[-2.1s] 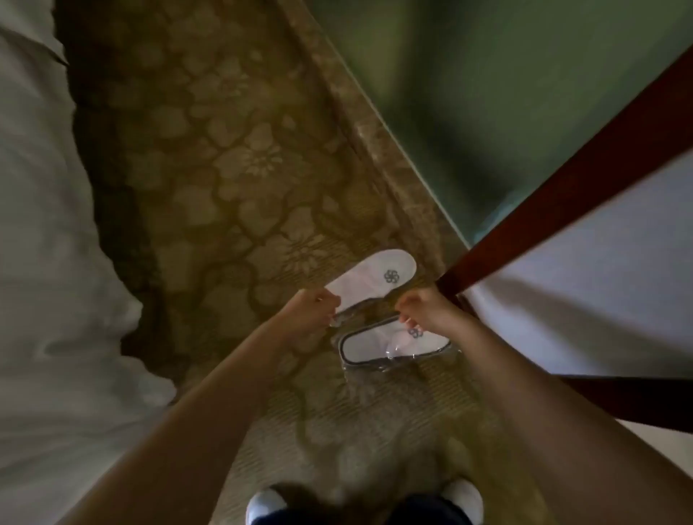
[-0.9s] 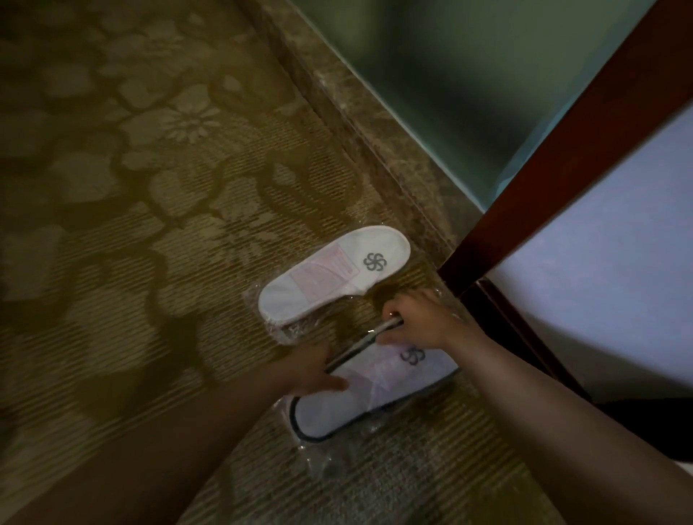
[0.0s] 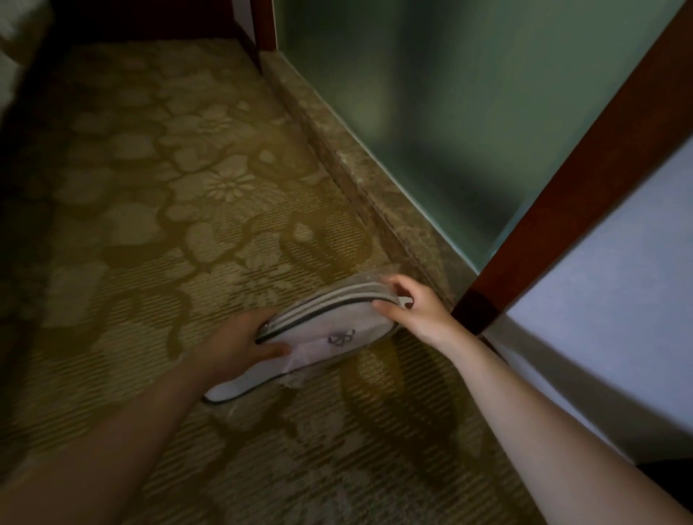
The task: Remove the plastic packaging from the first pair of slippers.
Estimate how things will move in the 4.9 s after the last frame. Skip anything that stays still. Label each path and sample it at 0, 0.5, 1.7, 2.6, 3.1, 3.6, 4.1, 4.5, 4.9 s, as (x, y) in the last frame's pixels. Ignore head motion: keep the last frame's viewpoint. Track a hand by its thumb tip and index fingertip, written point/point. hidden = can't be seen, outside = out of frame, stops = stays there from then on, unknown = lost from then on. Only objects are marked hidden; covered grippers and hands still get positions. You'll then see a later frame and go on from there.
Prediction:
white slipper with dark trim: (306, 347) (325, 314) (293, 329) (236, 377) (248, 378) (249, 384) (240, 391) (229, 399) (235, 395)
clear plastic bag: (309, 346) (322, 320) (299, 323) (243, 372) (254, 370) (255, 376) (248, 384) (235, 397) (239, 392)
left hand: (293, 342)/(290, 328) (258, 303)/(239, 294) (267, 258)/(231, 249) (257, 308)/(258, 312) (266, 311)/(267, 318) (275, 317)/(269, 326) (275, 333)/(268, 339) (272, 342)/(262, 351) (275, 338)/(266, 343)
right hand: (370, 302)/(375, 284) (400, 266)/(398, 273) (308, 274)/(306, 273) (336, 276)/(333, 268) (340, 265)/(334, 269) (348, 258)/(342, 275) (374, 254)/(361, 265) (314, 306)/(317, 293) (322, 287)/(324, 295)

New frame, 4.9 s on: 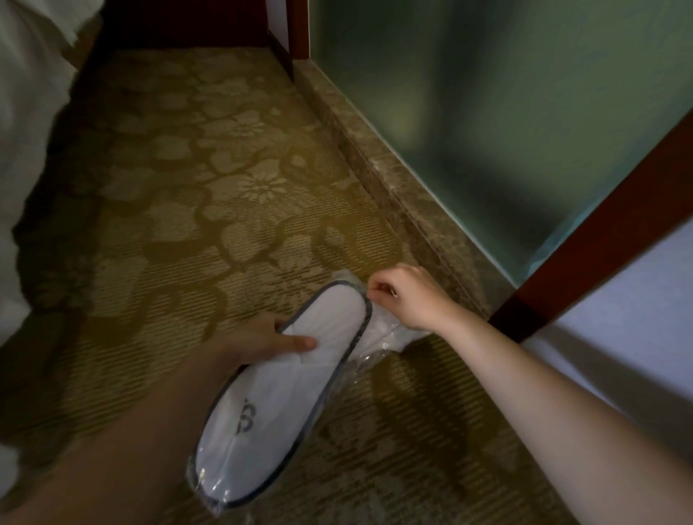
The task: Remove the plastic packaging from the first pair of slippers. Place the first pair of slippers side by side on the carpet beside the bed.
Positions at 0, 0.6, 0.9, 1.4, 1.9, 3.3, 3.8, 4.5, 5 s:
white slipper with dark trim: (281, 392) (282, 380) (288, 369) (273, 383) (288, 380) (350, 313) (396, 260) (406, 239) (419, 268)
white slipper with dark trim: hidden hidden hidden hidden hidden hidden (381, 292) (382, 261) (392, 276)
clear plastic bag: (286, 390) (289, 380) (295, 367) (277, 383) (289, 381) (261, 389) (237, 378) (363, 395) (399, 413)
left hand: (321, 339)/(310, 343) (321, 339)/(311, 338) (311, 342)/(304, 340) (307, 342)/(296, 345) (310, 356)/(305, 348) (291, 341)/(283, 337) (234, 356)/(230, 357) (368, 362)/(368, 362) (423, 333)/(408, 321)
right hand: (367, 291)/(368, 298) (388, 267)/(393, 279) (406, 264)/(404, 275) (379, 286)/(368, 288) (360, 301)/(353, 295) (422, 251)/(422, 255) (479, 251)/(478, 254) (485, 261)/(470, 264) (464, 302)/(459, 300)

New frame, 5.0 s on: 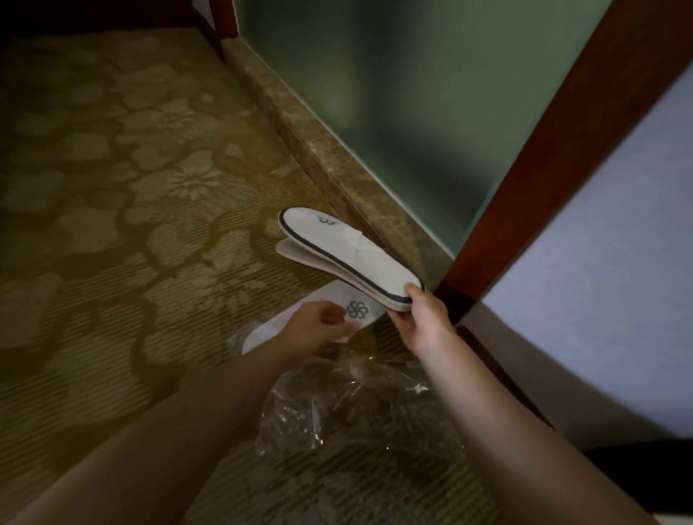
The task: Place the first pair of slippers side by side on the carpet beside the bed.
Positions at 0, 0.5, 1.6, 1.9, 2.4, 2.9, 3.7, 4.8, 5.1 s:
white slipper with dark trim: (352, 253) (297, 251) (327, 280) (309, 299) (299, 316) (256, 309) (91, 346) (82, 439) (77, 446)
white slipper with dark trim: (325, 265) (265, 248) (304, 254) (285, 265) (247, 282) (217, 289) (24, 371) (71, 367) (67, 366)
left hand: (358, 322)/(346, 310) (316, 267)/(299, 250) (292, 266)/(322, 277) (282, 264)/(286, 272) (234, 282)/(227, 260) (178, 293)/(185, 277) outside (77, 358)/(98, 354) (76, 361)/(88, 362)
right hand: (399, 284)/(397, 282) (325, 309)/(328, 293) (337, 271)/(332, 268) (317, 291)/(315, 279) (324, 293)/(324, 307) (279, 308)/(279, 300) (142, 327)/(150, 318) (149, 408)/(181, 409) (171, 383)/(197, 368)

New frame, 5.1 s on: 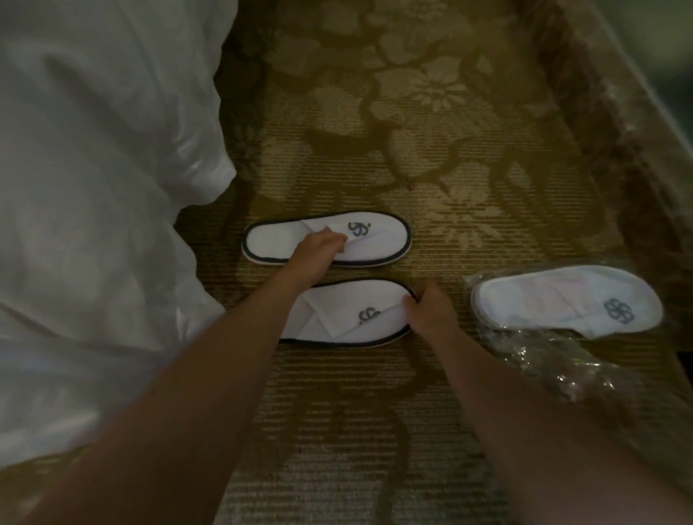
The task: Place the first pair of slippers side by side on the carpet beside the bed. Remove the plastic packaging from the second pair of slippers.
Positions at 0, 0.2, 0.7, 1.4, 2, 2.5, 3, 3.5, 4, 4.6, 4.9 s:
white slipper with dark trim: (326, 238) (326, 239) (328, 236) (307, 237) stops
white slipper with flower logo: (566, 301) (566, 301) (566, 301) (566, 301) (566, 301) (597, 306) (623, 286) outside outside (652, 68) (612, 70)
plain white slipper: hidden hidden hidden hidden hidden hidden hidden hidden (650, 145) (643, 103) (620, 95)
clear plastic bag: (561, 302) (561, 302) (561, 302) (561, 302) (561, 302) (558, 307) (578, 289) (617, 190) (635, 143) (649, 110) (633, 108)
left hand: (343, 238)/(350, 244) (339, 232)/(349, 238) (342, 225)/(352, 228) (380, 250)/(361, 221) (616, 277)/(582, 265) (562, 302)/(538, 269) (575, 269)/(551, 255) (630, 215)/(567, 170) (657, 110)/(637, 175) (644, 132)/(603, 122) (621, 120)/(569, 114)
right hand: (404, 294)/(420, 290) (416, 305)/(426, 304) (422, 298)/(426, 301) (458, 262)/(457, 270) (633, 308)/(664, 300) (639, 301)/(653, 313) (663, 278)/(657, 277) outside (643, 183)/(608, 195) outside outside

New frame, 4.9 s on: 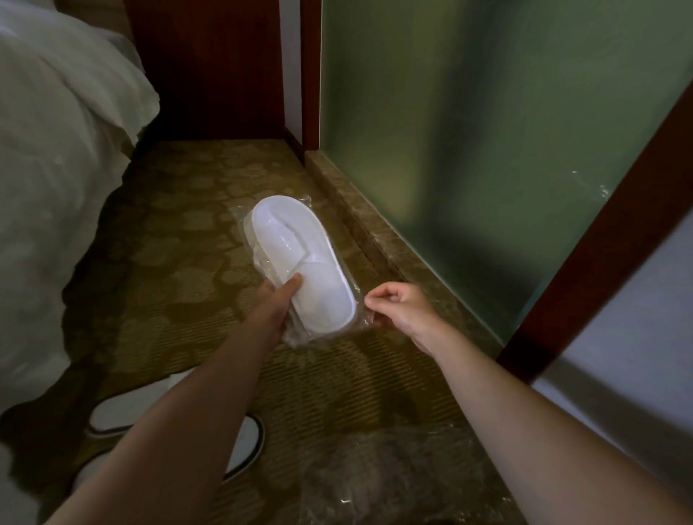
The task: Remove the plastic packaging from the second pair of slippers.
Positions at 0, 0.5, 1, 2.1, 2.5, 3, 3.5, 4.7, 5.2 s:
white slipper with flower logo: (265, 263) (259, 276) (261, 294) (259, 312) (261, 290) (266, 299) (283, 296) (308, 315) (345, 318)
plain white slipper: (303, 263) (296, 269) (300, 291) (270, 295) (288, 278) (284, 281) (296, 276) (318, 290) (353, 292)
clear plastic bag: (302, 271) (297, 277) (298, 298) (272, 305) (284, 287) (282, 292) (292, 288) (277, 294) (290, 293)
left hand: (301, 277)/(291, 274) (297, 276)/(283, 281) (302, 294)/(280, 297) (274, 298)/(261, 306) (297, 292)/(282, 294) (283, 285)/(268, 298) (293, 280)/(286, 287) (233, 307)/(239, 301) (257, 286)/(266, 293)
right hand: (364, 304)/(362, 302) (363, 283)/(362, 288) (344, 309)/(348, 288) (356, 301)/(354, 300) (321, 297)/(300, 324) (340, 310)/(332, 309) (352, 297)/(351, 292) (387, 304)/(385, 309) (425, 295)/(419, 298)

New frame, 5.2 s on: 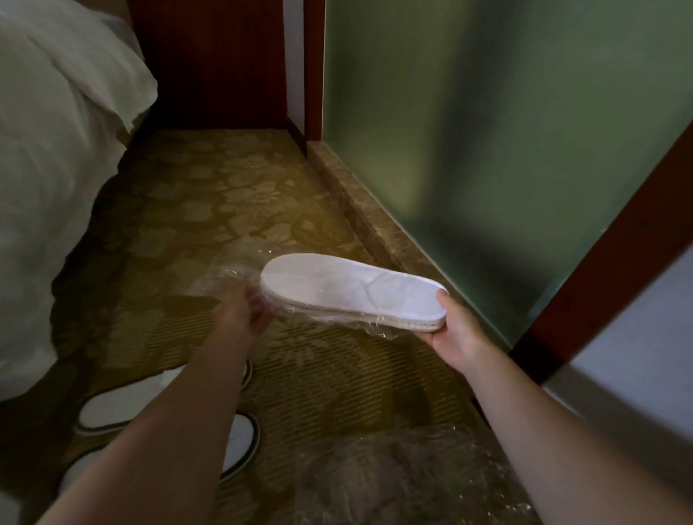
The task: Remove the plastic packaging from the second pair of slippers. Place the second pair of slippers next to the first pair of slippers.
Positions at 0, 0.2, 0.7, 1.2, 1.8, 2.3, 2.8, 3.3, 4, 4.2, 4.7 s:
white slipper with flower logo: (344, 316) (360, 323) (413, 341) (409, 305) (420, 285) (386, 297) (326, 288) (348, 282) (317, 306) (299, 314) (243, 350)
plain white slipper: (353, 288) (368, 296) (423, 317) (425, 282) (436, 264) (404, 282) (349, 285) (379, 300) (357, 302) (344, 314) (309, 343)
clear plastic bag: (287, 289) (268, 294) (221, 306) (347, 305) (381, 386) (400, 384) stops
right hand: (430, 293)/(423, 296) (447, 298)/(444, 302) (490, 318)/(490, 328) (498, 300)/(494, 305) (504, 296)/(499, 300) (466, 312)/(466, 306) (379, 340)/(381, 331) (374, 322)/(376, 333) (351, 324)/(351, 315) (349, 321)/(345, 318) (312, 348)/(315, 345)

